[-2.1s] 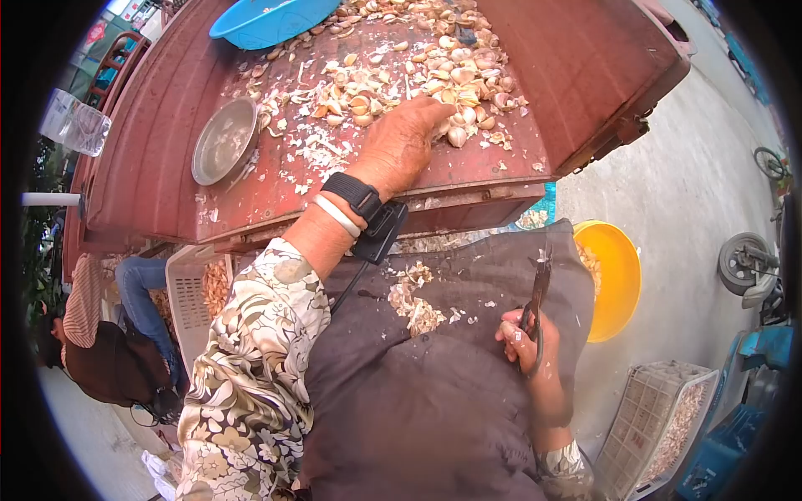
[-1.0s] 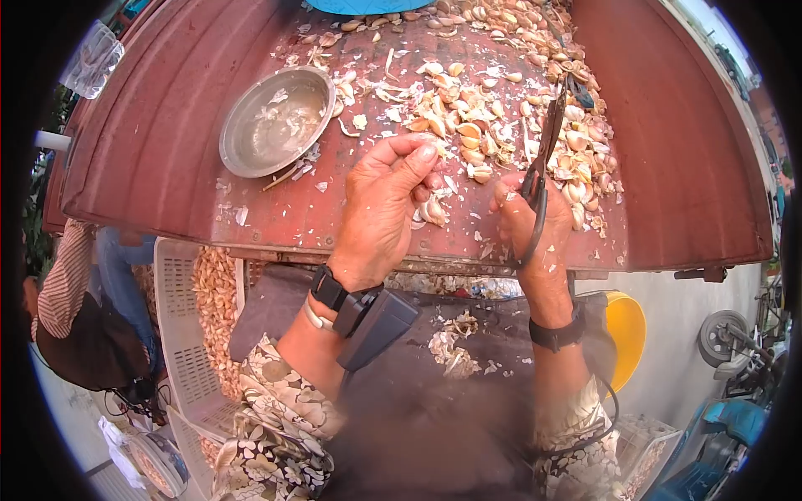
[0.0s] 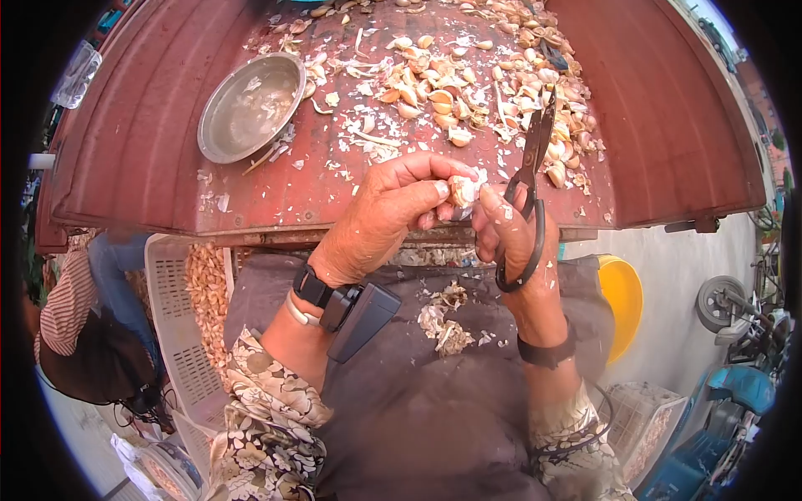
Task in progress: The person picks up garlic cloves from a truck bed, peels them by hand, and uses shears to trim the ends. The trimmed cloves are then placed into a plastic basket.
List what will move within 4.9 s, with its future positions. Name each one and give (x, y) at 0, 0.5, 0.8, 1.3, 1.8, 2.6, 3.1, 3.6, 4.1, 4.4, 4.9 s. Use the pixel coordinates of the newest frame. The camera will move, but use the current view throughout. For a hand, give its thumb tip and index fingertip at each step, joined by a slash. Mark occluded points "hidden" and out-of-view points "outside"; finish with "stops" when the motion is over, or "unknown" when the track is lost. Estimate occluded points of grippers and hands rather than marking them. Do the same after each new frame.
black metal shears: (528, 185) (517, 233) (522, 325) (518, 370) (549, 342) (537, 325) (537, 326) (519, 347) (573, 315) (557, 308) (548, 313)
garlic clove: (462, 190) (477, 252) (476, 300) (476, 327) (314, 361) hidden hidden hidden hidden hidden hidden
garlic clove: hidden hidden hidden hidden hidden hidden (508, 226) (501, 307) (490, 234) hidden hidden
garlic clove: hidden hidden hidden hidden hidden hidden hidden hidden hidden (470, 118) (477, 155)
left hand: (443, 186)/(468, 176) (478, 256)/(487, 238) (471, 306)/(475, 281) (474, 329)/(479, 307) (295, 370)/(299, 337) (451, 163)/(430, 150) (511, 232)/(508, 214) (504, 314)/(504, 299) (496, 236)/(498, 224) (464, 122)/(459, 119) (471, 153)/(481, 140)
right hand: (487, 192)/(482, 197) (480, 255)/(507, 245) (498, 357)/(536, 336) (498, 393)/(514, 385) (536, 354)/(510, 362) (524, 338)/(505, 333) (521, 333)/(523, 339) (497, 373)/(530, 360) (572, 324)/(538, 337) (549, 324)/(526, 334) (537, 326)/(519, 336)

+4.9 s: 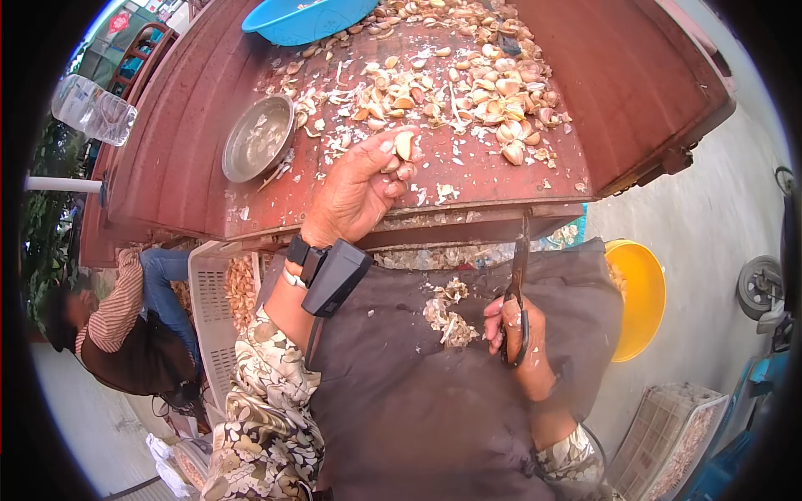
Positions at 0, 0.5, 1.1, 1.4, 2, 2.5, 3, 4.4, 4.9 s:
black metal shears: (516, 288) (472, 320) (500, 357) (506, 342) (665, 325) (576, 313) (528, 323) (534, 322) (534, 314)
garlic clove: (403, 145) (361, 322) (443, 379) (441, 365) hidden hidden hidden hidden hidden
garlic clove: (513, 153) (513, 153) (513, 153) (513, 153) (513, 153) (511, 150) (497, 273) hidden hidden
left hand: (390, 144)/(410, 133) (355, 331)/(366, 309) (439, 386)/(448, 364) (441, 382)/(454, 364) (274, 298)/(273, 276) (516, 161)/(510, 153) (495, 278)/(509, 273) (506, 135)/(496, 128) (487, 200)/(484, 193)
right hand: (503, 301)/(490, 314) (436, 340)/(441, 342) (456, 378)/(458, 373) (478, 360)/(465, 357) (647, 330)/(656, 316) (546, 317)/(554, 305) (506, 344)/(541, 335) (517, 338)/(511, 333) (515, 326)/(513, 326)

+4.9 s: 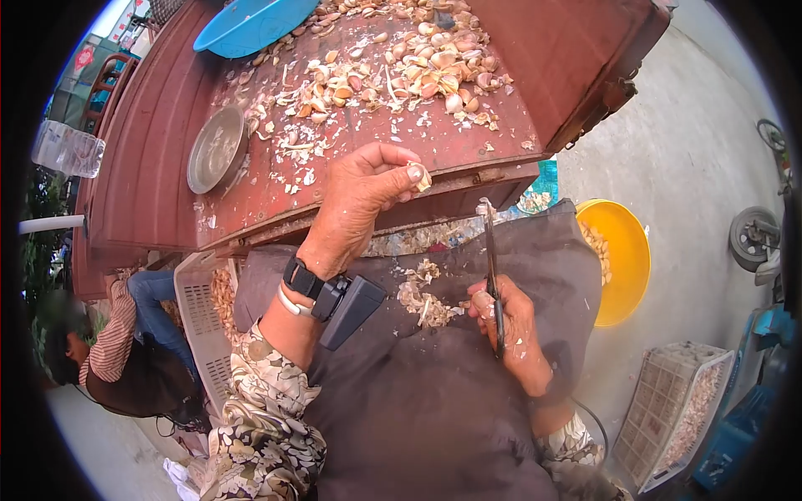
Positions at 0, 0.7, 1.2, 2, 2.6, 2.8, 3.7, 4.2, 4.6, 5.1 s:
black metal shears: (493, 282) (453, 324) (450, 313) (438, 343) (451, 310) (458, 305) (461, 288) (455, 286) (454, 297) (424, 311)
garlic clove: (420, 178) (398, 275) (401, 274) (378, 294) hidden hidden hidden hidden hidden hidden
garlic clove: hidden hidden hidden hidden hidden hidden hidden (316, 123) (282, 195) hidden
left hand: (414, 168)/(414, 163) (396, 280)/(398, 262) (397, 282)/(404, 262) (377, 302)/(379, 288) (206, 352)/(205, 352) (217, 355)/(214, 358) (347, 95)/(346, 86) (310, 120)/(311, 110) (266, 200)/(282, 183) (205, 275)/(206, 260)
right hand: (472, 296)/(474, 296) (429, 346)/(470, 341) (423, 342)/(463, 318) (414, 357)/(444, 351) (442, 323)/(436, 338) (452, 319)/(442, 333) (445, 304)/(445, 303) (441, 305)/(440, 307) (441, 316)/(435, 321) (411, 328)/(414, 334)

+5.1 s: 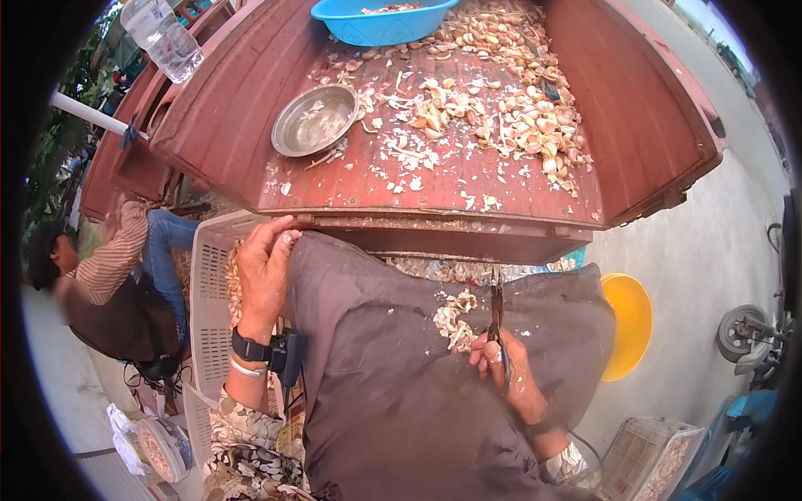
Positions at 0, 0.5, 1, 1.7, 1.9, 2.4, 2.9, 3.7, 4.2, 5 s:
black metal shears: (496, 328) (517, 309) (491, 287) (527, 286) (516, 283) (518, 287) (500, 310) (506, 302) stops
garlic clove: hidden hidden (463, 232) (437, 204) hidden hidden hidden hidden hidden hidden
garlic clove: hidden hidden hidden hidden hidden (457, 151) (470, 259) hidden hidden hidden
left hand: (287, 236)/(293, 222) (422, 126)/(424, 121) (469, 236)/(467, 222) (437, 198)/(446, 189) (436, 129)/(435, 138) (452, 153)/(459, 149) (472, 251)/(477, 247) (272, 263)/(273, 244) (441, 143)/(435, 140) (351, 194)/(355, 180)
right hand: (486, 340)/(478, 348) (504, 322)/(499, 326) (470, 307)/(507, 303) (535, 292)/(497, 314) (516, 294)/(490, 311) (504, 294)/(499, 301) (475, 330)/(512, 324) (494, 311)/(497, 314) (496, 310)/(501, 313) (497, 314)/(495, 318)

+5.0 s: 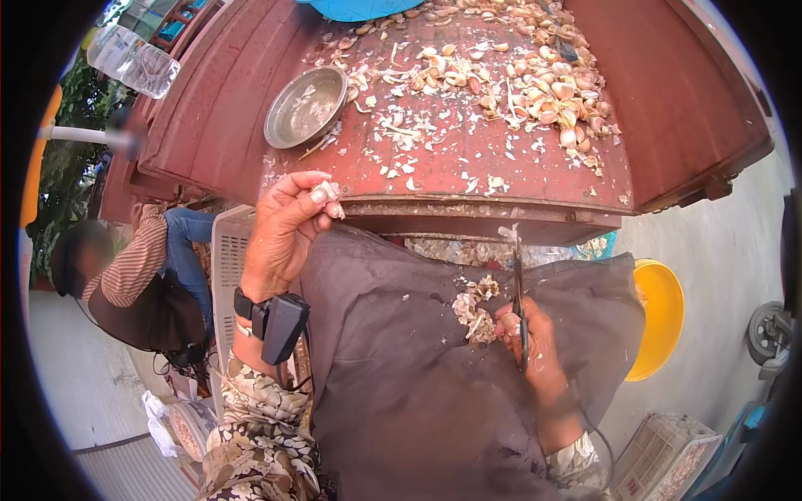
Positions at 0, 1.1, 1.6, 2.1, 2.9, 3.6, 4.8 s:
black metal shears: (519, 304) (452, 345) (431, 374) (437, 360) (513, 311) (536, 284) (499, 326)
garlic clove: (331, 200) (303, 317) (363, 340) (361, 326) hidden hidden hidden
garlic clove: hidden hidden hidden hidden hidden (497, 187) (400, 251)
left hand: (323, 191)/(329, 174) (314, 328)/(307, 311) (362, 357)/(362, 343) (363, 343)/(374, 331) (284, 245)/(300, 218) (499, 190)/(499, 184) (398, 262)/(408, 253)
right hand: (503, 313)/(503, 316) (429, 370)/(449, 360) (410, 399)/(451, 372) (414, 393)/(457, 371) (488, 331)/(500, 332) (509, 304)/(544, 301) (498, 351)/(475, 356)

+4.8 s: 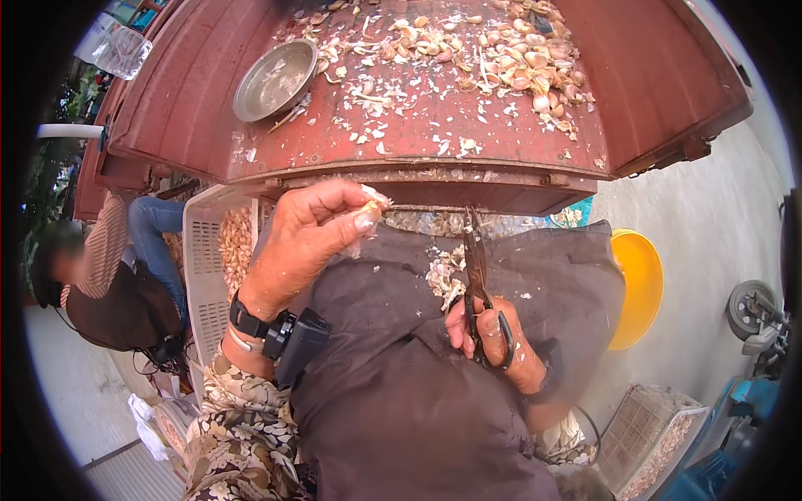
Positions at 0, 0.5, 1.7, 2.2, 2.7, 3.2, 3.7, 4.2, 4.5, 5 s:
black metal shears: (477, 288) (493, 261) (538, 268) (541, 290) (517, 295) (494, 296) (503, 300) (480, 296) (488, 288) (495, 276)
garlic clove: hidden hidden (476, 278) (488, 299) (459, 310) (445, 315) (444, 317) (423, 325) hidden hidden
left hand: (370, 219)/(379, 211) (340, 92)/(344, 83) (458, 281)/(461, 281) (431, 299)/(440, 272) (460, 315)/(453, 309) (450, 314)/(436, 311) (427, 310)/(431, 308) (427, 349)/(436, 320) (217, 294)/(213, 282) (414, 100)/(423, 96)
right hand: (479, 313)/(454, 322) (483, 284)/(467, 290) (476, 287)/(479, 277) (493, 306)/(478, 304) (462, 320)/(465, 310) (447, 321)/(450, 308) (448, 324)/(441, 318) (440, 322)/(433, 326) (462, 310)/(449, 318) (468, 288)/(461, 295)

